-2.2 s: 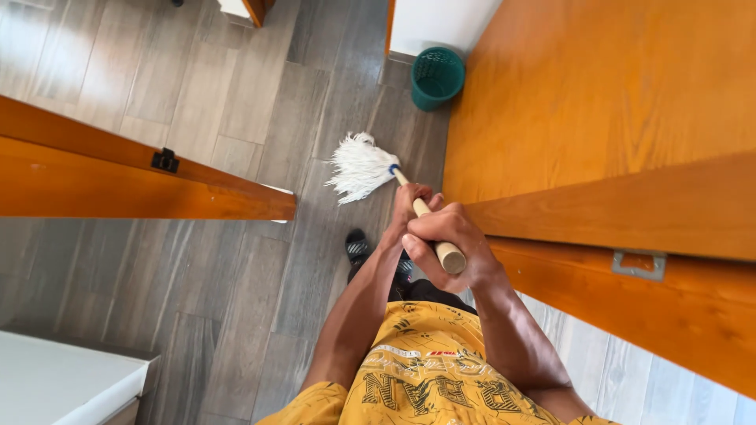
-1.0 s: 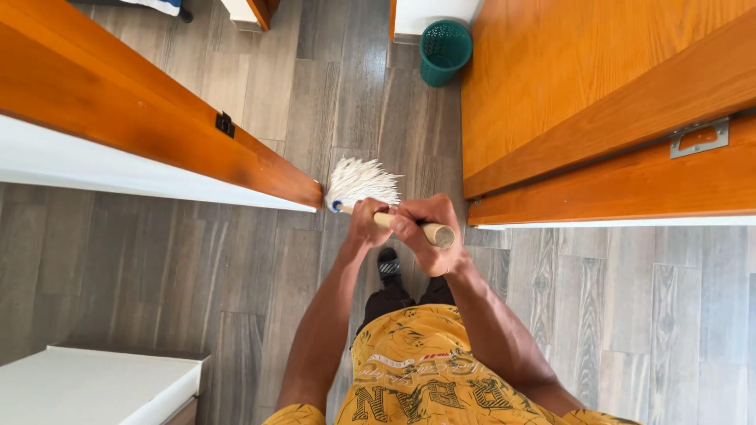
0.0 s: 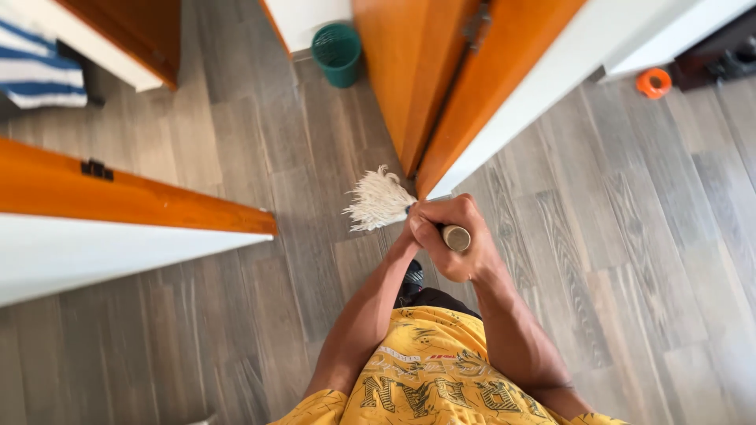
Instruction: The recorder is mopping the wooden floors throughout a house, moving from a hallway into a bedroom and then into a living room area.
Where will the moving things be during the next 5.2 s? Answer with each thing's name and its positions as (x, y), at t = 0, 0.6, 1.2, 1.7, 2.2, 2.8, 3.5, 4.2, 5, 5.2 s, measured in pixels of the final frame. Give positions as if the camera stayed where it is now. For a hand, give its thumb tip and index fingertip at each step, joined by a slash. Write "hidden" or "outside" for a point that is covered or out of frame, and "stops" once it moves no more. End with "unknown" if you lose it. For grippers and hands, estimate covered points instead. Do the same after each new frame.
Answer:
white string mop with wooden handle: (410, 210) (454, 264) (608, 312) outside outside outside outside outside outside outside
left hand: (453, 217)/(449, 220) (496, 281)/(494, 274) (617, 340)/(607, 329) (729, 365)/(708, 345) outside outside outside outside outside outside
right hand: (421, 228)/(429, 238) (511, 276)/(513, 302) (728, 361)/(727, 399) outside outside outside outside outside outside outside

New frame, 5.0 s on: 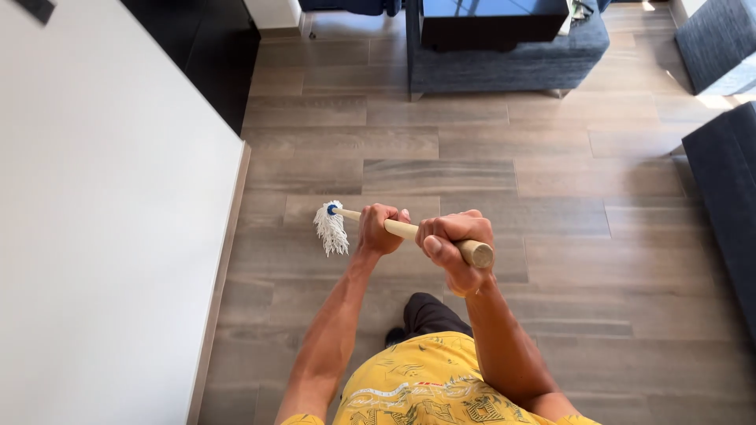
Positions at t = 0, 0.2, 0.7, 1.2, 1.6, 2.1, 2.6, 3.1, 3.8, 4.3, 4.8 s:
white string mop with wooden handle: (356, 215) (347, 134) (325, 1) outside outside outside outside outside outside outside outside
left hand: (408, 210)/(393, 229) (397, 145)/(382, 165) (371, 32)/(356, 49) outside outside outside outside outside outside outside outside
right hand: (431, 240)/(453, 254) (408, 135)/(428, 149) outside outside outside outside outside outside outside outside outside

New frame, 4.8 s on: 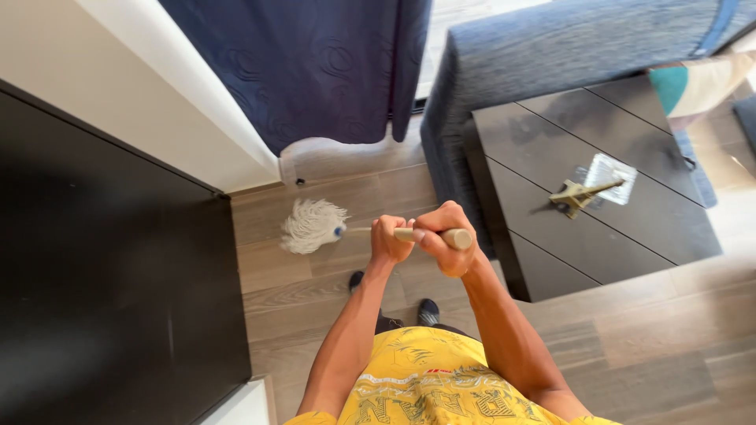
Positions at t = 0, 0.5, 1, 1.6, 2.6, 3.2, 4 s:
white string mop with wooden handle: (365, 231) (461, 244) (410, 285) (271, 323) (174, 235) (229, 352) (416, 349)
left hand: (416, 220)/(399, 237) (481, 260)/(464, 263) (434, 295)/(419, 296) (337, 304)/(323, 308) (243, 234)/(237, 248) (299, 323)/(294, 333) (463, 334)/(439, 339)
right hand: (421, 235)/(434, 244) (462, 283)/(488, 291) (407, 321)/(431, 337) (283, 357)/(309, 367) (188, 271)/(202, 274) (265, 389)/(280, 394) (477, 424)/outside

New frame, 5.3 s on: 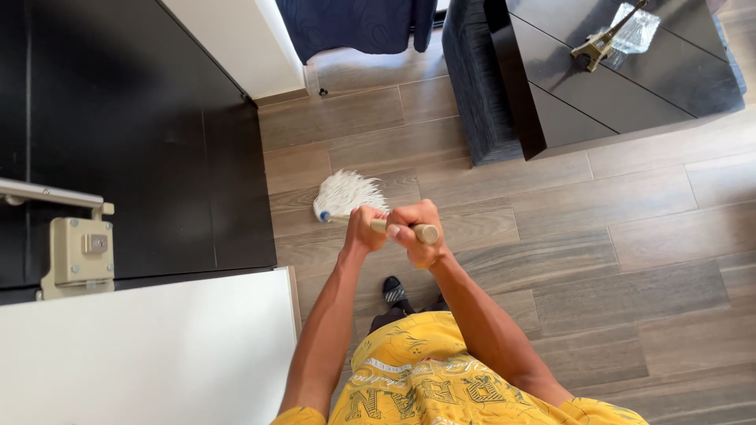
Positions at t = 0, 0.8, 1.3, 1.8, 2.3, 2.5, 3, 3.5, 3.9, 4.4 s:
white string mop with wooden handle: (347, 220) (489, 230) (496, 250) (349, 293) (331, 348) (374, 350) (505, 375) (598, 358) (664, 321) (729, 276)
left hand: (392, 217)/(382, 223) (519, 234)/(497, 240) (512, 242)/(511, 247) (401, 292)/(395, 292) (387, 317)/(378, 332) (428, 320)/(415, 335) (542, 352)/(524, 346) (601, 342)/(577, 342) (662, 312)/(631, 322) (720, 270)/(692, 282)
right hand: (394, 230)/(405, 236) (532, 276)/(558, 283) (493, 279)/(512, 295) (394, 345)/(409, 350) (392, 391)/(412, 390) (444, 407)/(459, 411) outside outside (753, 412)/outside outside

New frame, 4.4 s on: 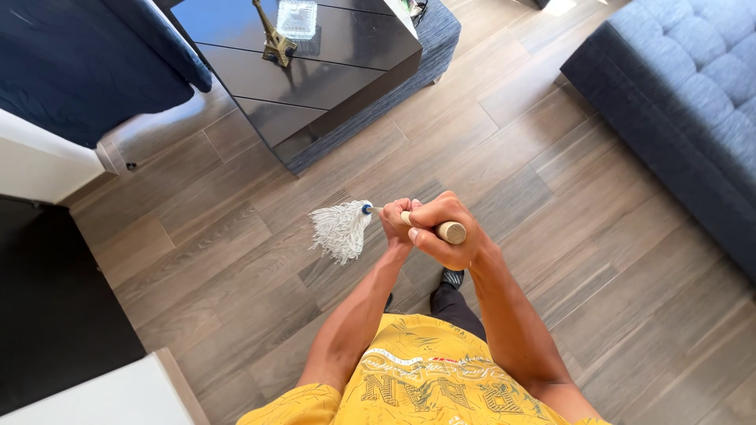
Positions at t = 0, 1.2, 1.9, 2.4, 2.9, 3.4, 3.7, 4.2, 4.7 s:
white string mop with wooden handle: (378, 211) (492, 65) (495, 78) (411, 124) (385, 184) (493, 106) (556, 80) (520, 123) (423, 206)
left hand: (417, 199)/(408, 218) (515, 102)/(497, 108) (513, 95)/(508, 95) (442, 128)/(435, 138) (412, 169)/(410, 186) (521, 108)/(508, 129) (569, 107)/(551, 119) (539, 141)/(531, 142) (445, 194)/(442, 210)
right hand: (418, 233)/(444, 234) (537, 68)/(559, 68) (555, 14)/(568, 36) (484, 68)/(500, 84) (452, 116)/(472, 127) (583, 73)/(602, 75) (597, 75)/(615, 76) (610, 75)/(619, 96) (506, 181)/(511, 191)

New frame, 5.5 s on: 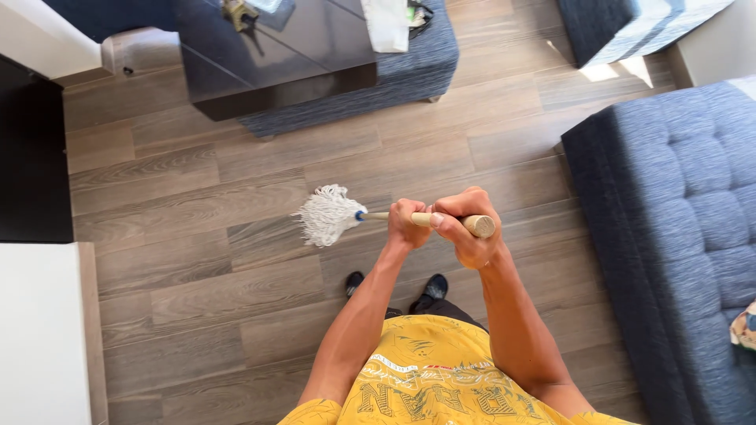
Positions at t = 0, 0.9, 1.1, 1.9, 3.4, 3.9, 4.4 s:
white string mop with wooden handle: (382, 215) (547, 97) (559, 64) outside outside outside outside
left hand: (435, 208)/(420, 224) (551, 122)/(530, 136) (562, 88)/(541, 106) outside outside outside outside
right hand: (436, 218)/(459, 232) (561, 132)/(589, 131) (569, 95)/(594, 93) outside outside outside outside

